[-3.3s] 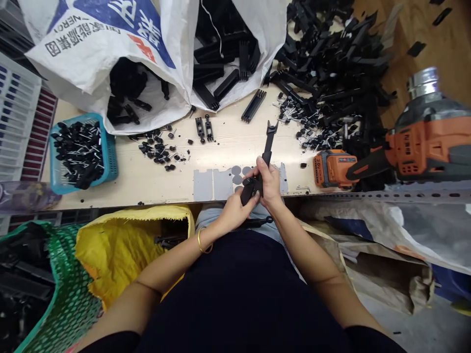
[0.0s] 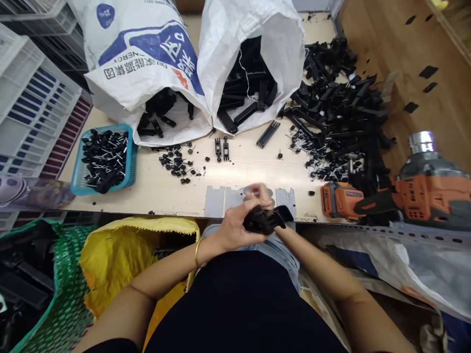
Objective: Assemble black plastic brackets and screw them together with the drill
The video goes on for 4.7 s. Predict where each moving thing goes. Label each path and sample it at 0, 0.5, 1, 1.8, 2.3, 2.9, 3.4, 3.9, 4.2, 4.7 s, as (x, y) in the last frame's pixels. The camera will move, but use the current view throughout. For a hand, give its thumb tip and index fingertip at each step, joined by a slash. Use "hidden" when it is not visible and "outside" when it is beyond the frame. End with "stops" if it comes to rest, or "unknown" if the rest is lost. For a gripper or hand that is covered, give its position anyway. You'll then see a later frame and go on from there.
black folding bracket assembly: (263, 220) (253, 169) (245, 140) (239, 142) (250, 139) (245, 142) stops
black pronged bracket bar: (268, 133) (268, 134) (266, 193) (262, 187) (261, 189) (259, 190) (261, 194) (258, 192) stops
short black link piece: (226, 149) (226, 149) (226, 149) (222, 153) (226, 156) (231, 160) (251, 188) (251, 186) (252, 188) (243, 182)
left hand: (268, 231)/(265, 203) (268, 177)/(271, 163) (259, 145)/(265, 138) (223, 151)/(230, 147) (236, 144)/(248, 143) (230, 163)/(235, 163) (251, 188)/(251, 182) (254, 188)/(257, 184) (254, 188)/(258, 182) (246, 181)/(249, 176)
right hand: (256, 183)/(254, 178) (273, 131)/(267, 129) (273, 199)/(259, 199) (260, 190)/(268, 186) (258, 192)/(261, 188) (258, 193)/(259, 184) (258, 195)/(258, 187) (257, 196)/(256, 188) (258, 196)/(255, 187) (285, 151)/(286, 152)

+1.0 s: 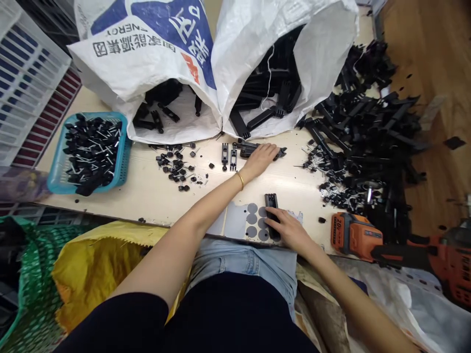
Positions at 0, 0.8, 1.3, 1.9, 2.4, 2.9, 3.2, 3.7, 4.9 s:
black pronged bracket bar: (272, 215) (270, 207) (268, 208) (266, 209) (267, 212) (264, 211) (265, 212) (263, 211) (254, 205)
short black link piece: (233, 158) (230, 161) (234, 166) (239, 172) (257, 207) (257, 203) (258, 206) (249, 198) (242, 233)
left hand: (272, 159)/(280, 151) (231, 160)/(240, 157) (247, 154)/(261, 154) (238, 176)/(243, 176) (257, 207)/(258, 199) (260, 207)/(264, 202) (260, 207)/(265, 200) (252, 197)/(257, 192) (252, 209)/(250, 204)
right hand: (281, 225)/(265, 222) (267, 212)/(276, 208) (264, 213)/(268, 207) (264, 215)/(266, 203) (264, 216)/(265, 206) (263, 217)/(262, 207) (264, 217)/(262, 206) (302, 172)/(302, 172) (289, 204)/(297, 212)

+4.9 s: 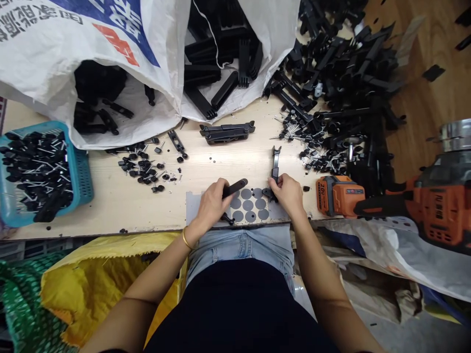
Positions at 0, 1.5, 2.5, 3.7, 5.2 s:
black pronged bracket bar: (234, 188) (239, 207) (251, 229) (239, 190) (228, 184)
short black link piece: (227, 219) (246, 251) hidden hidden (212, 197)
black forked bracket arm: (275, 171) (267, 174) (272, 194) (273, 190) (252, 193)
left hand: (232, 193)/(230, 188) (243, 212)/(245, 207) (248, 237)/(250, 221) (231, 186)/(244, 178) (202, 178)/(203, 175)
right hand: (271, 180)/(280, 186) (256, 174)/(257, 181) (260, 194)/(257, 214) (288, 138)/(290, 133) (253, 187)/(253, 187)

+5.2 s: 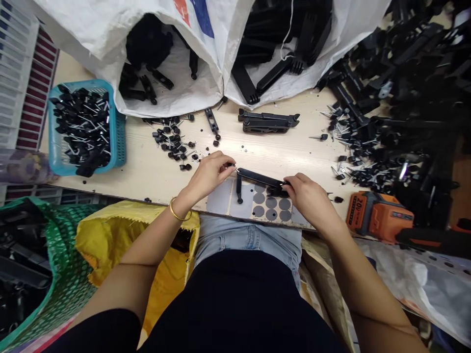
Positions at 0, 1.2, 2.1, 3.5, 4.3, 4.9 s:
black pronged bracket bar: (259, 178) (265, 179) (273, 181) (275, 245) (277, 219) (266, 148)
black forked bracket arm: (283, 193) (306, 190) (318, 189) (297, 254) hidden hidden
left hand: (234, 167)/(235, 164) (248, 196)/(236, 169) (266, 199)/(265, 166) (277, 265)/(278, 233) (286, 237)/(278, 197) (288, 163)/(286, 130)
right hand: (285, 187)/(283, 187) (259, 182)/(244, 169) (282, 197)/(285, 177) (283, 267)/(296, 257) (270, 182)/(241, 175) (268, 77)/(261, 81)

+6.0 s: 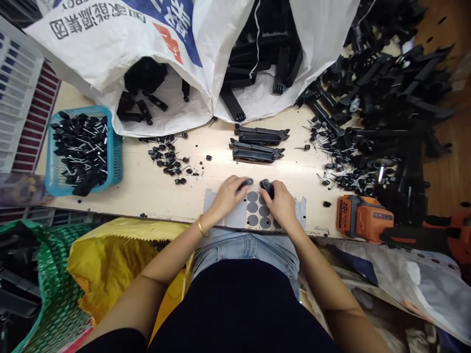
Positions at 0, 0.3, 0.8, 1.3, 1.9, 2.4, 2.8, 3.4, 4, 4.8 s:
black pronged bracket bar: (268, 187) (262, 190) (262, 190) (263, 189) (264, 189) (270, 194) (275, 200) (260, 198) (258, 195) (259, 229)
short black link piece: (245, 183) (252, 186) (253, 187) (254, 186) (257, 185) (258, 185) (259, 185) (242, 188) (256, 230) hidden
black forked bracket arm: hidden hidden hidden hidden hidden hidden hidden (296, 202) (309, 187) (289, 199)
left hand: (243, 181)/(246, 175) (253, 188)/(251, 181) (252, 190)/(253, 180) (255, 188)/(256, 181) (259, 184)/(263, 178) (258, 185)/(264, 177) (261, 184)/(266, 177) (242, 193)/(240, 172) (261, 201)/(257, 196) (258, 234)/(260, 229)
right hand: (261, 189)/(267, 189) (259, 194)/(259, 184) (260, 191)/(260, 183) (261, 192)/(259, 184) (262, 193)/(260, 185) (264, 191)/(262, 179) (326, 110)/(322, 108) (304, 192)/(295, 194) (292, 191)/(300, 193) (277, 194)/(269, 213)

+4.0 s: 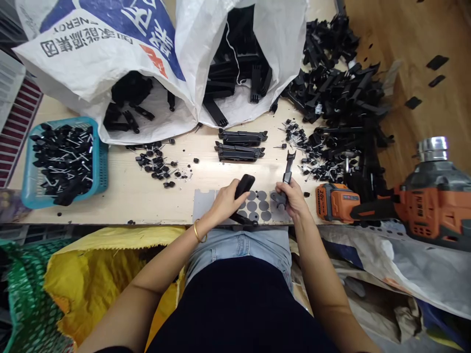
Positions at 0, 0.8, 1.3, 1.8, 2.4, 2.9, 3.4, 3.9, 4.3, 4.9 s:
black pronged bracket bar: (243, 187) (246, 217) (245, 212) (234, 187) (238, 188) (234, 184) stops
short black link piece: (244, 221) hidden hidden (219, 210) (218, 210) (219, 197) stops
black forked bracket arm: (287, 176) (269, 187) (266, 185) (263, 189) (267, 186) (271, 192) (271, 192) (271, 192) (266, 191) (273, 188)
black-headed thumb screw: hidden hidden hidden hidden hidden hidden (178, 167) (208, 177) (214, 180) (213, 180)
black-headed thumb screw: hidden hidden hidden hidden hidden hidden hidden (280, 170) (258, 186) (254, 184)
left hand: (247, 194)/(244, 191) (247, 225)/(249, 220) (245, 225)/(247, 219) (234, 195)/(240, 184) (241, 195)/(243, 184) (212, 171)/(222, 165) (191, 165)/(191, 161) (213, 180)/(212, 177) (217, 184)/(217, 181) (218, 182)/(218, 179)
right hand: (273, 181)/(280, 184) (259, 184)/(254, 202) (257, 184)/(257, 199) (261, 204)/(267, 211) (248, 196)/(246, 186) (305, 145)/(303, 144) (283, 164)/(282, 164) (278, 174)/(276, 170) (262, 187)/(255, 188) (256, 188)/(250, 183)

